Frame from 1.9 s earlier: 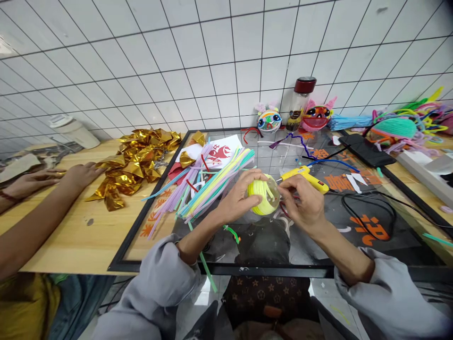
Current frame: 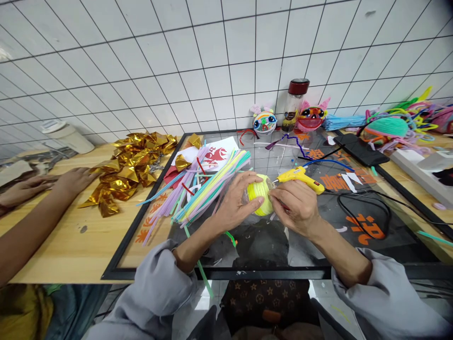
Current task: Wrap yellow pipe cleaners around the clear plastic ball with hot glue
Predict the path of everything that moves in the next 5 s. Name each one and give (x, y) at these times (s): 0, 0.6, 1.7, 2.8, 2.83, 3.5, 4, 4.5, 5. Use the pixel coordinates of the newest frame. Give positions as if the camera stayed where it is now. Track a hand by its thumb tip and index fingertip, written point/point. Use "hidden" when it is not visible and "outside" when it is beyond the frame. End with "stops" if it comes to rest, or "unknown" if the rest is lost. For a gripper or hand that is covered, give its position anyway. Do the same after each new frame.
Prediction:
clear plastic ball wrapped in yellow pipe cleaners: (260, 195) (260, 194) (254, 190) stops
yellow hot glue gun: (301, 178) (301, 178) (301, 178) (293, 158) (292, 158) (284, 164) (281, 165) stops
left hand: (262, 198)/(264, 183) (263, 198)/(268, 187) (261, 205)/(251, 177) (256, 199)/(244, 174) (257, 199)/(244, 174) stops
right hand: (272, 196)/(267, 198) (273, 196)/(267, 198) (295, 153)/(298, 168) (295, 167)/(305, 160) (294, 167)/(304, 160) (289, 173)/(300, 167) (286, 174)/(296, 168) stops

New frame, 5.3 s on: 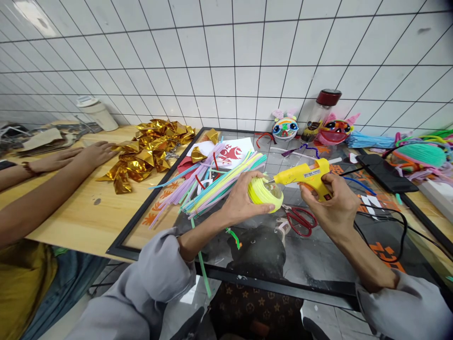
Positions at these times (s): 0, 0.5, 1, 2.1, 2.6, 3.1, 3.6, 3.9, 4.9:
clear plastic ball wrapped in yellow pipe cleaners: (265, 194) (265, 194) (266, 194) (266, 195) (266, 195) (267, 195) (265, 194) (265, 194) (269, 202)
yellow hot glue gun: (304, 175) (304, 176) (304, 175) (307, 176) (308, 177) (305, 176) (309, 173) (313, 179) (317, 187)
left hand: (272, 208)/(264, 179) (272, 208)/(264, 179) (272, 209)/(263, 179) (272, 210)/(264, 180) (272, 210)/(265, 180) (272, 210)/(265, 180) (273, 210)/(264, 180) (270, 209)/(263, 179) (274, 219)/(275, 189)
right hand: (303, 185)/(315, 181) (303, 186)/(314, 182) (302, 185)/(314, 183) (306, 184)/(317, 185) (306, 186)/(319, 186) (303, 186)/(316, 184) (306, 183)/(315, 181) (311, 186)/(319, 187) (293, 194)/(285, 195)

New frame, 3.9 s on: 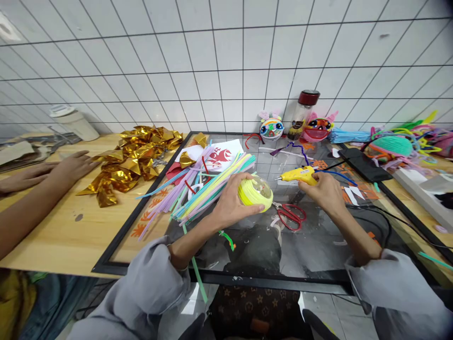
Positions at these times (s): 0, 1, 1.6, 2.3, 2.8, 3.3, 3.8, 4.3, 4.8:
left hand: (262, 208)/(252, 179) (266, 217)/(264, 188) (266, 217)/(266, 188) (266, 219)/(265, 189) (266, 217)/(268, 188) (265, 216)/(265, 187) (264, 217)/(266, 191) (263, 215)/(266, 194) (268, 225)/(266, 194)
right hand: (299, 182)/(307, 183) (280, 191)/(273, 193) (274, 197)/(267, 197) (274, 198)/(267, 201) stops

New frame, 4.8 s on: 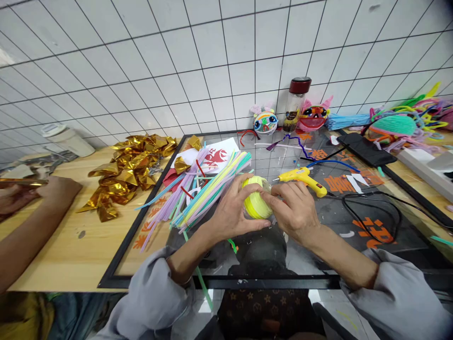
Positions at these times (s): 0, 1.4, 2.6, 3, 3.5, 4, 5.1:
left hand: (268, 224)/(264, 192) (257, 226)/(263, 197) (257, 227)/(265, 199) (258, 228)/(265, 197) (256, 226)/(261, 201) (255, 226)/(263, 196) (258, 226)/(266, 195)
right hand: (273, 198)/(261, 197) (274, 199)/(257, 199) (279, 209)/(270, 220) (277, 208)/(267, 218) stops

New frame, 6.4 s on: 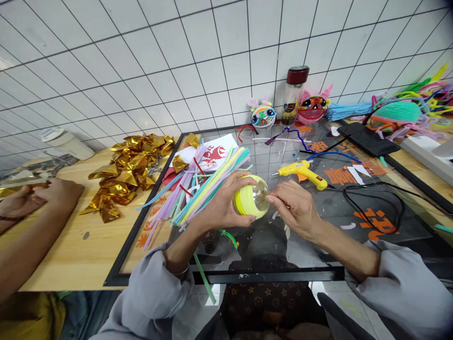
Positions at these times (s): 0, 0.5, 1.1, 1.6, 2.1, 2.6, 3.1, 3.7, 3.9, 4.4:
left hand: (254, 216)/(260, 186) (252, 222)/(260, 190) (249, 227)/(259, 196) (249, 226)/(258, 196) (249, 226)/(258, 196) (251, 226)/(257, 192) (251, 226)/(256, 197) (251, 226)/(254, 196) (251, 226)/(254, 197) (252, 226)/(261, 195)
right hand: (267, 198)/(269, 205) (275, 187)/(267, 187) (254, 185)/(265, 185) (251, 188)/(262, 188) (251, 188)/(262, 186) (250, 189)/(262, 186) (250, 190)/(262, 187) (251, 189)/(262, 187) (251, 189)/(262, 187) (257, 188)/(261, 187)

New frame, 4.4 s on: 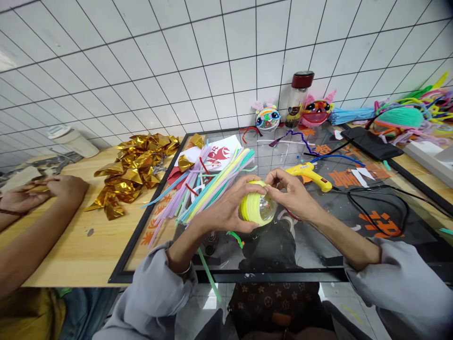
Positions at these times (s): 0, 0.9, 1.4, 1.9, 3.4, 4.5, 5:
left hand: (258, 226)/(268, 195) (258, 228)/(269, 198) (258, 227)/(268, 200) (258, 227)/(265, 193) (258, 227)/(268, 197) (258, 215)/(253, 187) (257, 214)/(251, 186)

